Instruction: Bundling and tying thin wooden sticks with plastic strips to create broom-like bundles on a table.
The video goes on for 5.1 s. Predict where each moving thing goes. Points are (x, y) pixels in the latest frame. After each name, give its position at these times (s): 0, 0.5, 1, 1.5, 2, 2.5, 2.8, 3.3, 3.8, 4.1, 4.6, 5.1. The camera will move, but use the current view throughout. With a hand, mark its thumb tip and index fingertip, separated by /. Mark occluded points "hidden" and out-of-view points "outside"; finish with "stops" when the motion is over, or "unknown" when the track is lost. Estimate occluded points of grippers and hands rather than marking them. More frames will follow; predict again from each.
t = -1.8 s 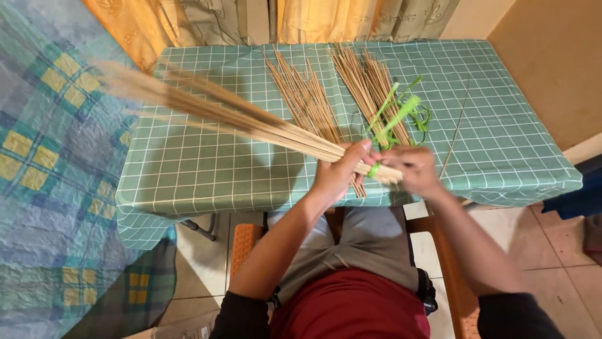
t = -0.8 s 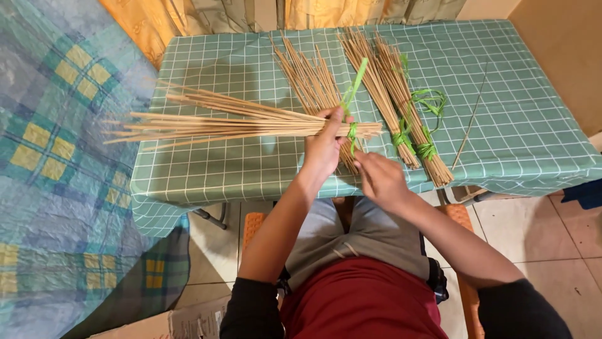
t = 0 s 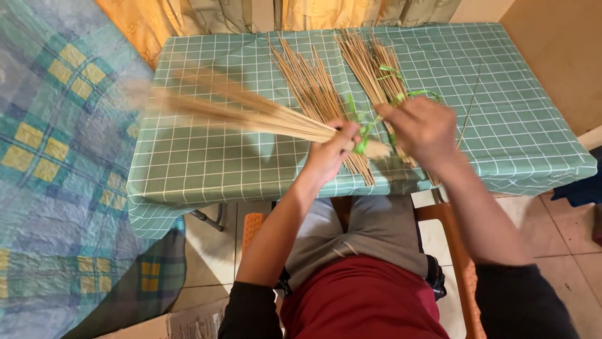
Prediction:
bundle of thin wooden sticks: (263, 119) (242, 126) (244, 104) (261, 110) (266, 120) (253, 117) (256, 118) (245, 121) (256, 135) (259, 129) (253, 147) (256, 152)
green plastic strip: (362, 141) (345, 132) (354, 148) (353, 154) (351, 154) (357, 159) (353, 173) (351, 164) (341, 153) (346, 160) (355, 155) (356, 154)
left hand: (354, 125)/(353, 130) (331, 113)/(335, 117) (346, 122)/(348, 125) (339, 129)/(341, 132) (336, 134)/(335, 137) (345, 138)/(345, 144) (346, 151)/(349, 156) (342, 145)/(343, 148) (324, 133)/(329, 137) (328, 137)/(337, 138) (342, 148)/(340, 137) (348, 157)/(346, 150)
right hand: (388, 109)/(379, 108) (354, 172)/(350, 161) (359, 180)/(352, 173) (360, 175)/(358, 172) (360, 167)/(362, 169) (347, 177)/(357, 189) (369, 166)/(376, 167) (350, 181)/(366, 201) (354, 158)/(355, 176) (361, 149)/(361, 150) (368, 139)/(367, 140) (365, 129)/(365, 133)

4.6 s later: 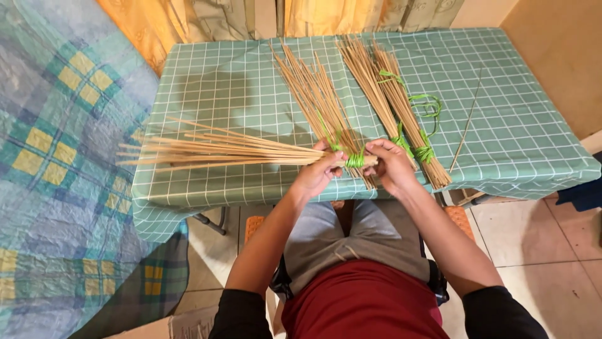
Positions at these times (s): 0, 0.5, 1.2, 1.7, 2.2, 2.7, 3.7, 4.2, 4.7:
bundle of thin wooden sticks: (254, 153) (257, 158) (248, 167) (264, 161) (264, 139) (255, 138) (253, 122) stops
green plastic strip: (355, 160) (356, 159) (354, 156) (361, 158) (353, 161) (350, 161) (353, 174) (351, 175) (346, 173)
left hand: (342, 153)/(340, 142) (348, 162)/(346, 155) (351, 170)/(342, 150) (354, 165)/(350, 146) (341, 150)/(330, 139) (339, 150)/(335, 147) (348, 154)/(344, 149) (344, 161)/(343, 155) (341, 158)/(339, 153)
right hand: (368, 144)/(367, 145) (365, 135)/(365, 138) (370, 130)/(368, 138) (379, 132)/(378, 140) (372, 137)/(377, 141) (375, 143)/(363, 135) (342, 169)/(348, 154) (337, 165)/(350, 162) (340, 154)/(346, 151)

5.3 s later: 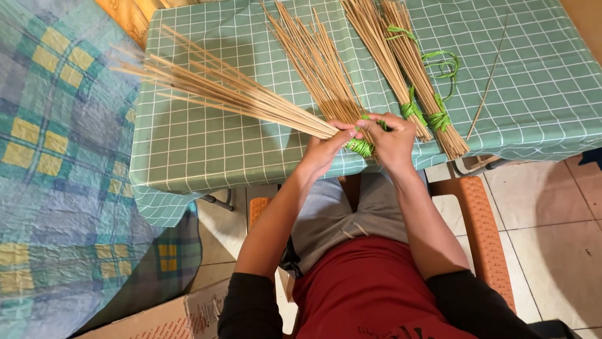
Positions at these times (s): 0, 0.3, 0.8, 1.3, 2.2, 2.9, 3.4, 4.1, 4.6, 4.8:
bundle of thin wooden sticks: (254, 103) (258, 119) (272, 121) (256, 126) (252, 130) (242, 117) (263, 110) (255, 109) (259, 106) (250, 113)
green plastic strip: (358, 146) (355, 142) (351, 145) (342, 131) (349, 128) (359, 148) (366, 164) (366, 161) stops
left hand: (357, 134)/(356, 127) (347, 130)/(346, 124) (341, 130)/(340, 121) (326, 118)/(325, 112) (333, 116)/(331, 112) (356, 135)/(353, 128) (365, 151)/(365, 141) (367, 148)/(365, 139) (365, 148)/(366, 130) (365, 146)/(367, 135)
right hand: (354, 121)/(363, 116) (382, 118)/(383, 99) (380, 120)/(382, 91) (393, 123)/(402, 97) (366, 166)/(372, 168) (383, 126)/(374, 123) (376, 127)/(377, 125) (376, 132)/(364, 132) (366, 139)/(363, 135) (365, 138)/(365, 134)

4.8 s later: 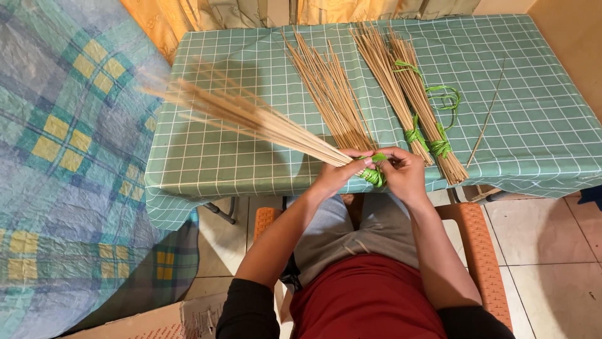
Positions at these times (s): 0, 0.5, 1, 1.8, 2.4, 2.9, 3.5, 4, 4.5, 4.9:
bundle of thin wooden sticks: (268, 125) (261, 128) (271, 129) (264, 134) (262, 127) (243, 123) (261, 124) (259, 117) (282, 95) (403, 79)
green plastic strip: (373, 175) (367, 168) (366, 166) (367, 166) (367, 169) (354, 156) (357, 160) (353, 160) (360, 173) (437, 141)
left hand: (372, 163)/(374, 153) (367, 154)/(369, 146) (367, 155)/(364, 147) (366, 160)/(365, 152) (370, 166)/(366, 156) (362, 158)/(365, 145) (356, 143)/(357, 127) (344, 134)/(337, 119) (353, 143)/(355, 126) (342, 141)/(338, 120)
right hand: (372, 156)/(372, 152) (368, 151)/(371, 149) (363, 148)/(368, 143) (364, 149)/(366, 143) (366, 148)/(361, 150) (362, 149)/(356, 152) (371, 149)/(363, 149) (370, 160)/(364, 162) (350, 180)/(356, 155) (416, 139)/(425, 117)

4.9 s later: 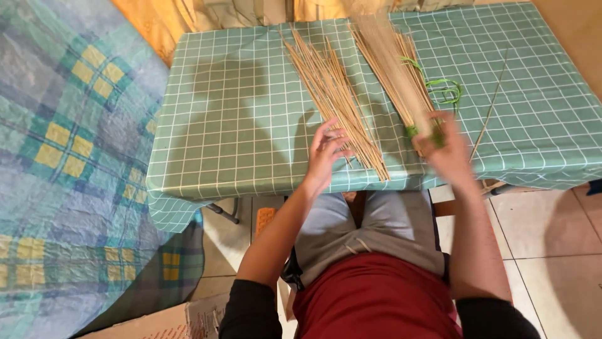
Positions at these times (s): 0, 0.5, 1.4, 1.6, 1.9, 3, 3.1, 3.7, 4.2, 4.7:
bundle of thin wooden sticks: (400, 75) (449, 76) (446, 86) stops
green plastic strip: (435, 138) (457, 123) (456, 143) stops
single thin wooden stick: (492, 103) (492, 103) (518, 89) (497, 101) hidden hidden hidden hidden hidden hidden
small bunch of loose wooden sticks: hidden hidden hidden hidden hidden (347, 96) (351, 102) (287, 133) (294, 141) (288, 139)
left hand: (340, 140)/(336, 120) (334, 149)/(342, 139) (327, 148)/(331, 139) (326, 147)/(331, 140) (328, 146)/(331, 141) (325, 150)/(332, 140) (326, 148)/(332, 140) (323, 122)/(335, 143) (302, 117)/(319, 128) (306, 122)/(329, 143)
right hand: (414, 137)/(423, 114) (449, 129)/(457, 118) (480, 127)/(490, 137) (489, 134)/(490, 139) (512, 120)/(510, 118) (368, 145)/(373, 132) (373, 143)/(378, 134) (353, 158)/(350, 158) (383, 145)/(392, 128) (373, 148)/(381, 133)

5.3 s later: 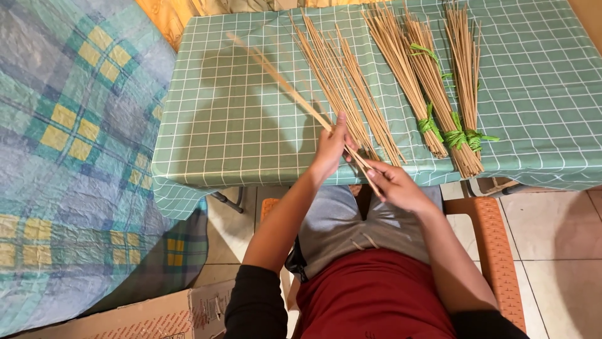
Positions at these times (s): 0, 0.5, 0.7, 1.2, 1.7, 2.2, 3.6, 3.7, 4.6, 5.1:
small bunch of loose wooden sticks: (310, 111) (333, 96) (338, 89) (344, 92) (344, 95) (341, 92) (358, 84) stops
few thin wooden sticks: hidden hidden (371, 100) (373, 102) (401, 93) (337, 95) (358, 84) stops
few thin wooden sticks: hidden hidden hidden hidden hidden (380, 110) (380, 110) (380, 110) (384, 105) (399, 99)
left hand: (339, 112)/(350, 143) (354, 113)/(358, 130) (354, 123)/(368, 129) (340, 111)/(361, 110) (345, 115)/(360, 117) (350, 115)/(357, 131) (355, 121)/(372, 121) (354, 121)/(370, 121) stops
right hand: (372, 172)/(362, 162) (371, 166)/(361, 162) (365, 150)/(358, 159) (391, 139)/(395, 138) (404, 130)/(404, 124) (359, 159)/(360, 147) (356, 167)/(364, 167) (366, 158)/(374, 163) (408, 163)/(406, 147) (428, 140)/(426, 125)

